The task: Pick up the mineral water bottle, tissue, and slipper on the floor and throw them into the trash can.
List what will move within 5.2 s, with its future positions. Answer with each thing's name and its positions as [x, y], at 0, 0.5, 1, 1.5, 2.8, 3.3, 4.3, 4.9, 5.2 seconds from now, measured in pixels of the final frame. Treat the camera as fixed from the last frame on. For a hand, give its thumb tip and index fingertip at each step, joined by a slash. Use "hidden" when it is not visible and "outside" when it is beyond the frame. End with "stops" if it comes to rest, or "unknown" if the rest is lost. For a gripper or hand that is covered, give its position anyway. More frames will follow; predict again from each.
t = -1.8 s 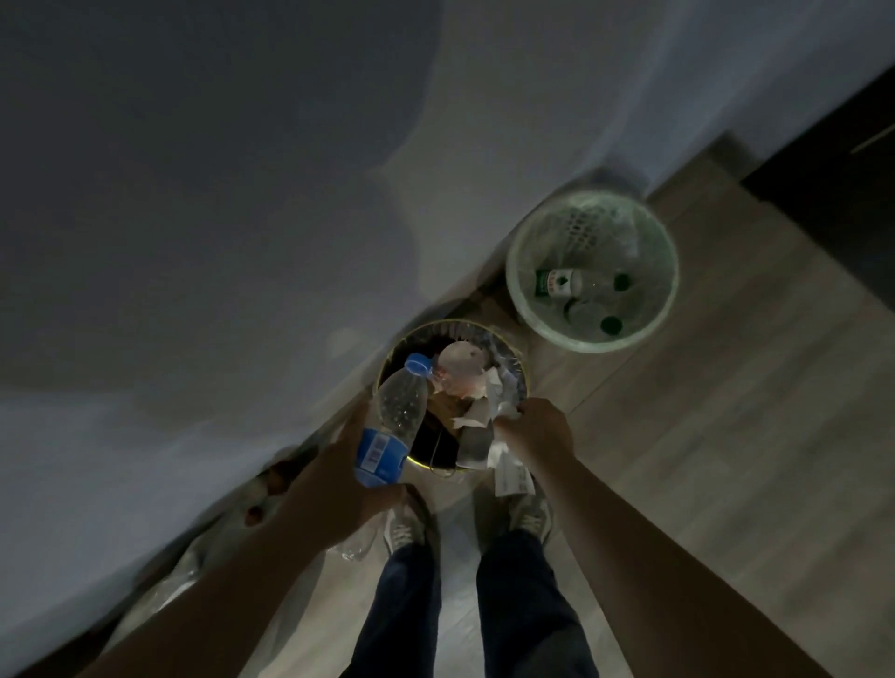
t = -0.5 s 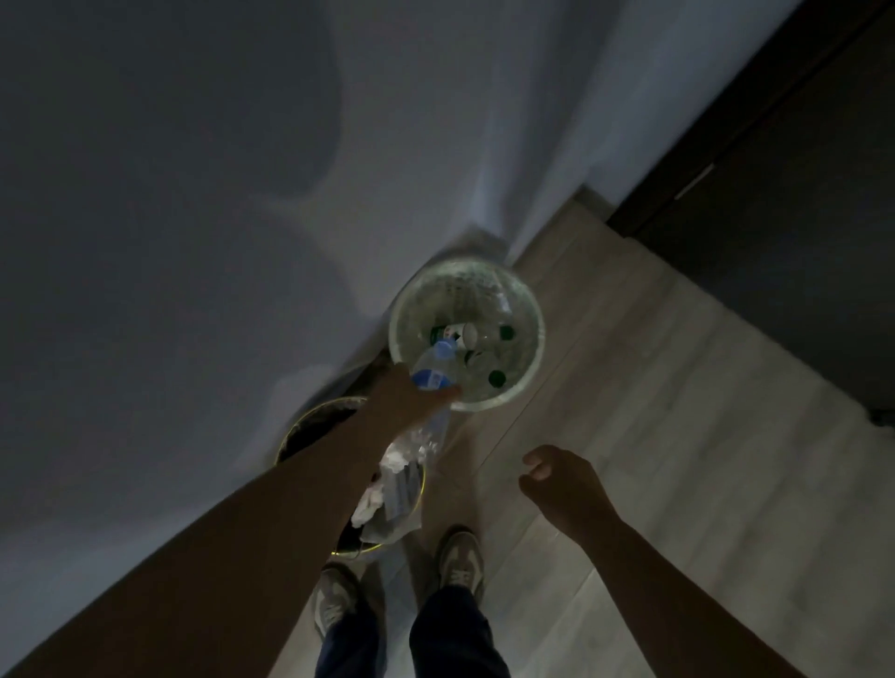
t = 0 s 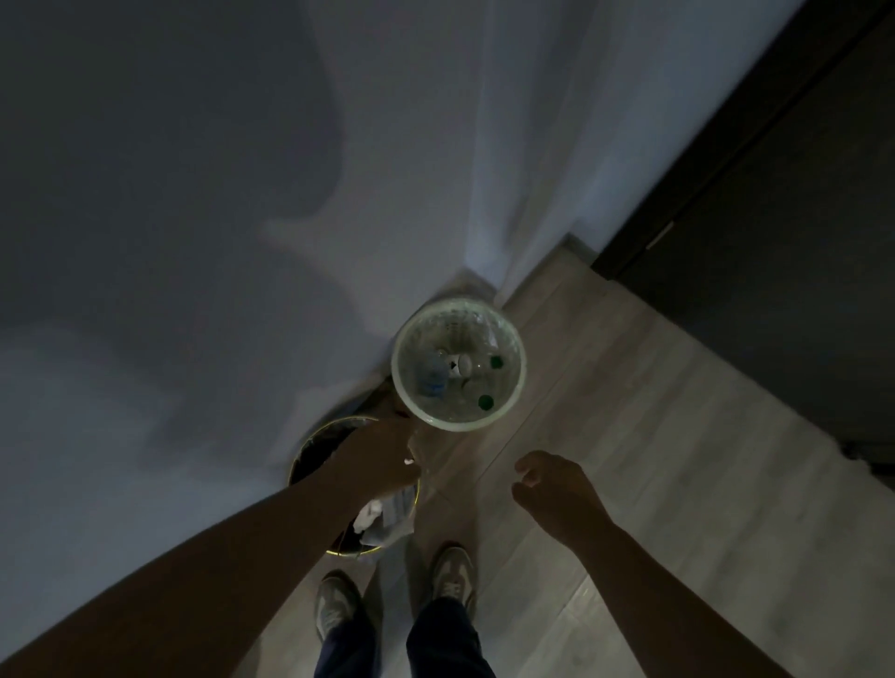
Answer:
left hand: [418, 456]/[414, 426] [235, 561]/[239, 492] unknown
right hand: [516, 484]/[514, 467] [437, 529]/[431, 473] unknown

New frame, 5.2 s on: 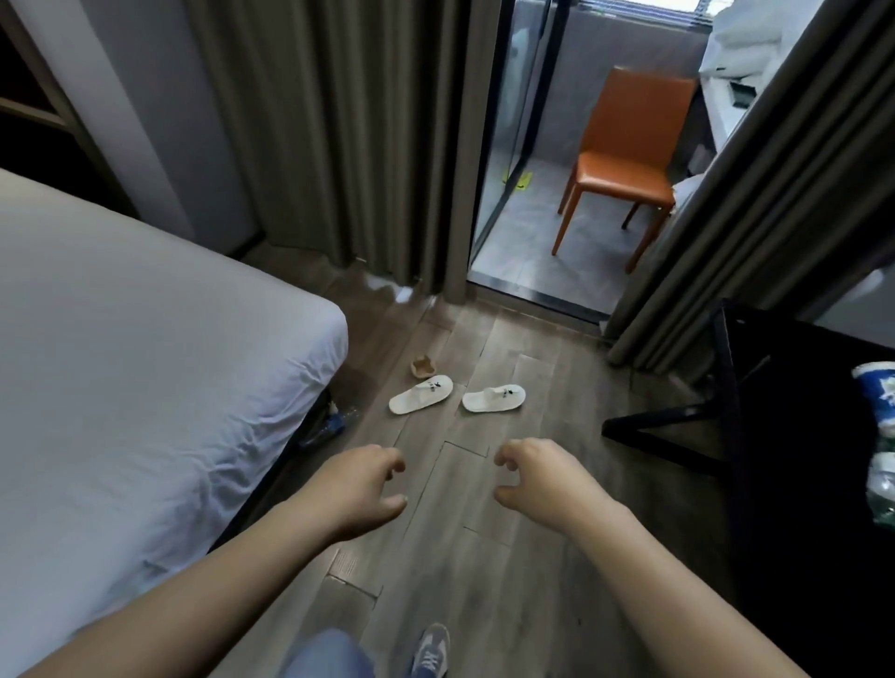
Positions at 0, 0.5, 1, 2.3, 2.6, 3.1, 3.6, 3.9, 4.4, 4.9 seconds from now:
clear water bottle with blue label and cap: [327, 429] [327, 429] [327, 429] [327, 429] [329, 428] [349, 436] [369, 427] stops
left hand: [413, 492]/[411, 463] [427, 384]/[424, 373] [414, 338]/[410, 335] [374, 422]/[369, 413] [359, 425]/[344, 404] [368, 429]/[355, 422] [386, 419]/[374, 413] stops
right hand: [494, 484]/[494, 453] [485, 385]/[485, 372] [459, 337]/[460, 332] [407, 412]/[402, 405] [402, 417]/[396, 410] [406, 417]/[401, 411] [423, 397]/[421, 374] [422, 398]/[417, 369] [426, 410]/[422, 380] [425, 418]/[417, 382]

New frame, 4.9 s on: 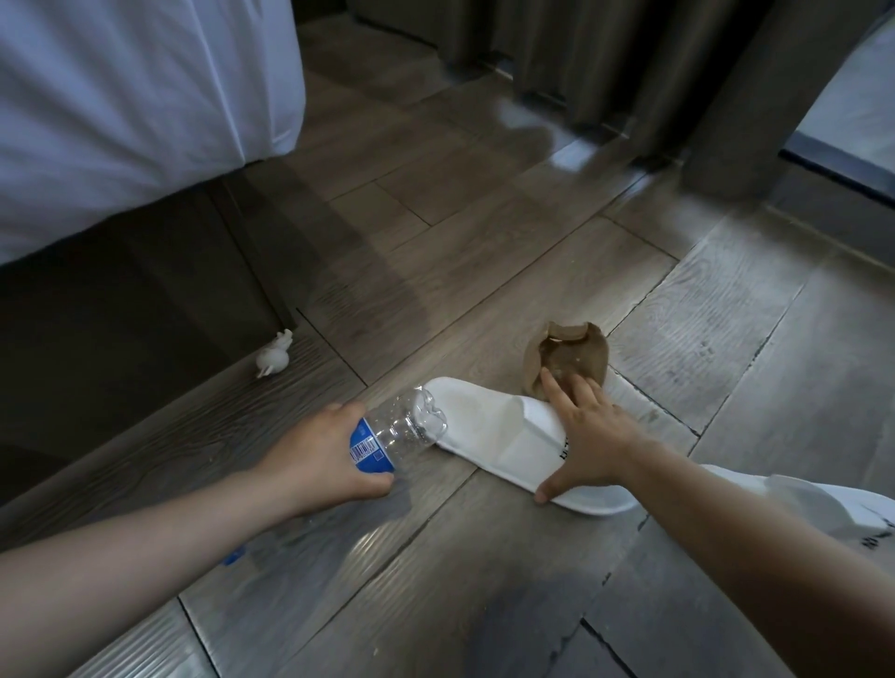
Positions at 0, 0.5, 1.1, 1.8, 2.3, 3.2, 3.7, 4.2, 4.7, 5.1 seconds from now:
clear water bottle with blue label and cap: [347, 466] [347, 466] [340, 463] [395, 392] hidden hidden hidden hidden hidden hidden
white disposable slipper with black logo: [531, 443] [526, 424] [539, 403] [676, 366] hidden hidden hidden hidden hidden hidden
left hand: [397, 476]/[374, 431] [398, 477]/[374, 434] [395, 477]/[368, 434] [473, 398]/[422, 366] unknown
right hand: [533, 500]/[547, 365] [538, 474]/[541, 363] [559, 416]/[568, 364] [705, 393]/[731, 366] unknown

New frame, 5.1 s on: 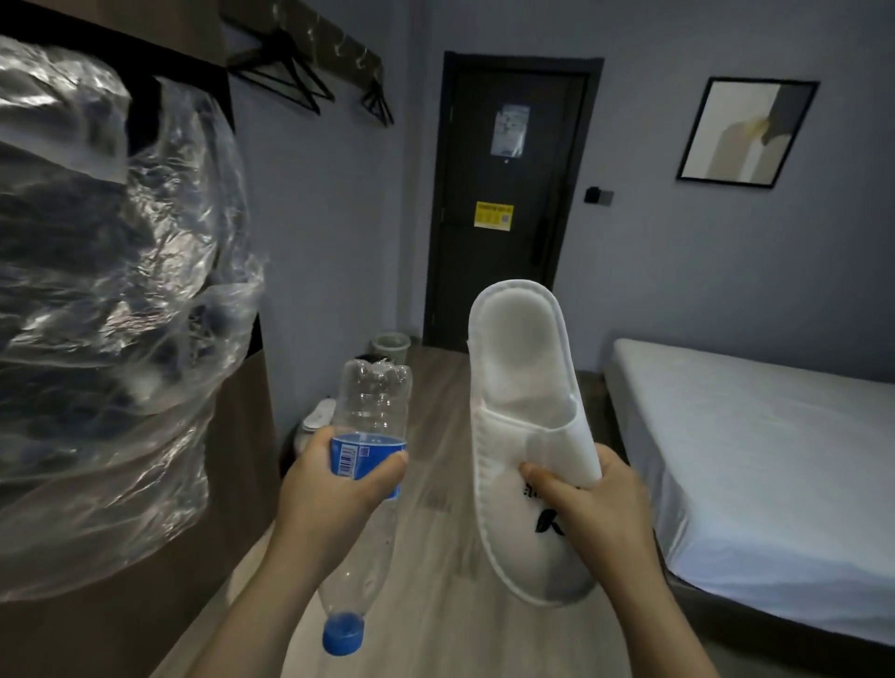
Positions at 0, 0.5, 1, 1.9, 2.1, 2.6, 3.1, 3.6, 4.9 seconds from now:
clear water bottle with blue label and cap: [362, 496] [410, 385] [412, 330] [392, 287] [395, 281] [386, 288] [371, 299] [366, 329] [362, 365]
white disposable slipper with black logo: [531, 440] [521, 352] [497, 305] [453, 273] [450, 269] [433, 276] [410, 292] [389, 324] [380, 365]
left hand: [401, 458]/[376, 446] [441, 341]/[424, 336] [438, 292]/[427, 289] [411, 257]/[404, 257] [413, 253]/[407, 251] [400, 261]/[394, 261] [382, 272]/[375, 273] [372, 305]/[367, 306] [368, 342]/[361, 343]
right hand: [526, 470]/[554, 468] [513, 356]/[527, 356] [494, 301]/[503, 302] [451, 267]/[457, 268] [449, 261]/[454, 262] [431, 266]/[436, 266] [409, 280]/[414, 280] [390, 312]/[392, 314] [376, 352]/[381, 354]

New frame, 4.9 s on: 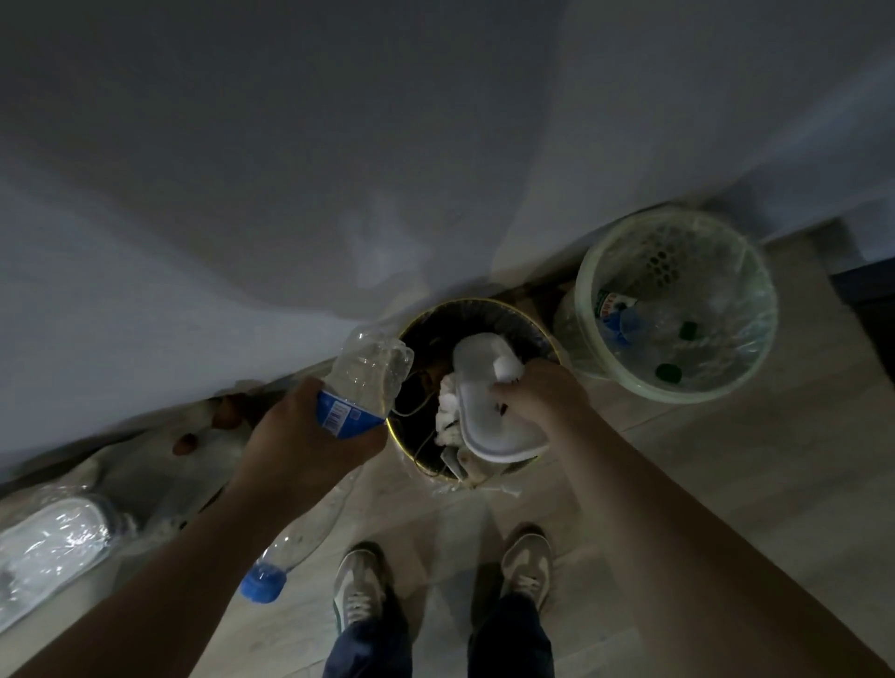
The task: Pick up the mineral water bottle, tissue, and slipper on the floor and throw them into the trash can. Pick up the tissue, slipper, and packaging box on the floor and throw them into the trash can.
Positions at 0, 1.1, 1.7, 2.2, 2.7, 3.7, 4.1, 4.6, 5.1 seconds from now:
clear water bottle with blue label and cap: [331, 454] [409, 418] [640, 332] [678, 295] [678, 295] hidden hidden hidden hidden
white disposable slipper with black logo: [492, 398] hidden [437, 345] [437, 345] [437, 345] hidden hidden hidden hidden
left hand: [389, 428]/[346, 407] [491, 401]/[439, 370] [787, 315]/[686, 311] [809, 358]/[762, 311] unknown
right hand: [489, 387]/[522, 386] [579, 423]/[585, 404] [801, 460]/[799, 434] outside unknown

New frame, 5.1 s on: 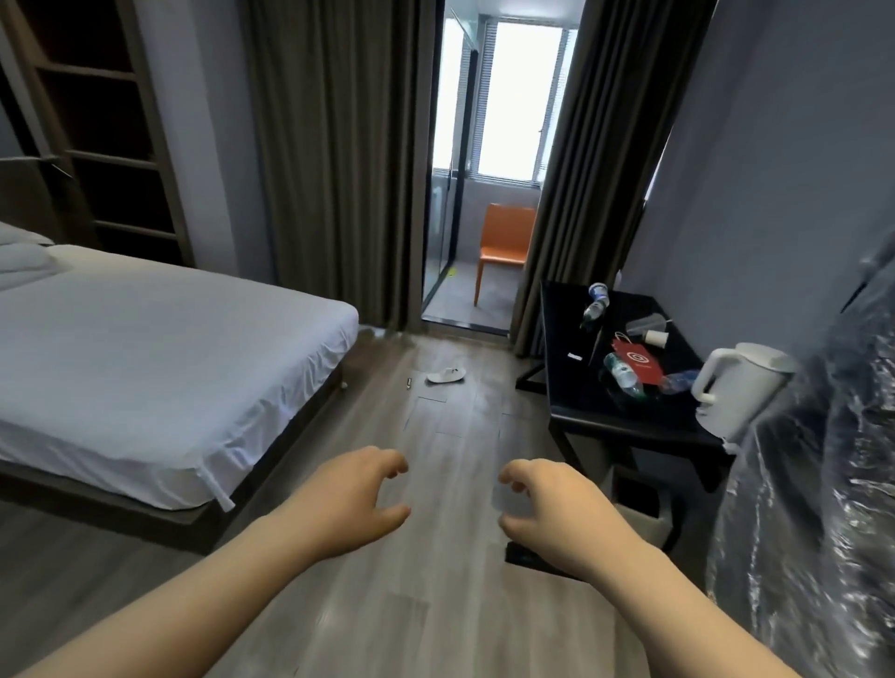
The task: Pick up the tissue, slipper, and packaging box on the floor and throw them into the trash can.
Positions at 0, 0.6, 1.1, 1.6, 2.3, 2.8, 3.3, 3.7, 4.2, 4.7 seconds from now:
left hand: [415, 499]/[414, 461] [446, 344]/[441, 331] [420, 303]/[417, 296] [420, 285]/[418, 283] [426, 279]/[422, 280] [412, 303]/[409, 305] [405, 356]/[402, 358] [391, 382]/[387, 381] [365, 382]/[356, 379] [366, 384]/[359, 383]
right hand: [501, 507]/[495, 467] [494, 344]/[489, 329] [456, 303]/[454, 295] [451, 286]/[450, 283] [452, 275]/[451, 276] [437, 296]/[437, 298] [423, 345]/[422, 344] [409, 374]/[407, 373] [398, 376]/[395, 374] [403, 380]/[400, 380]

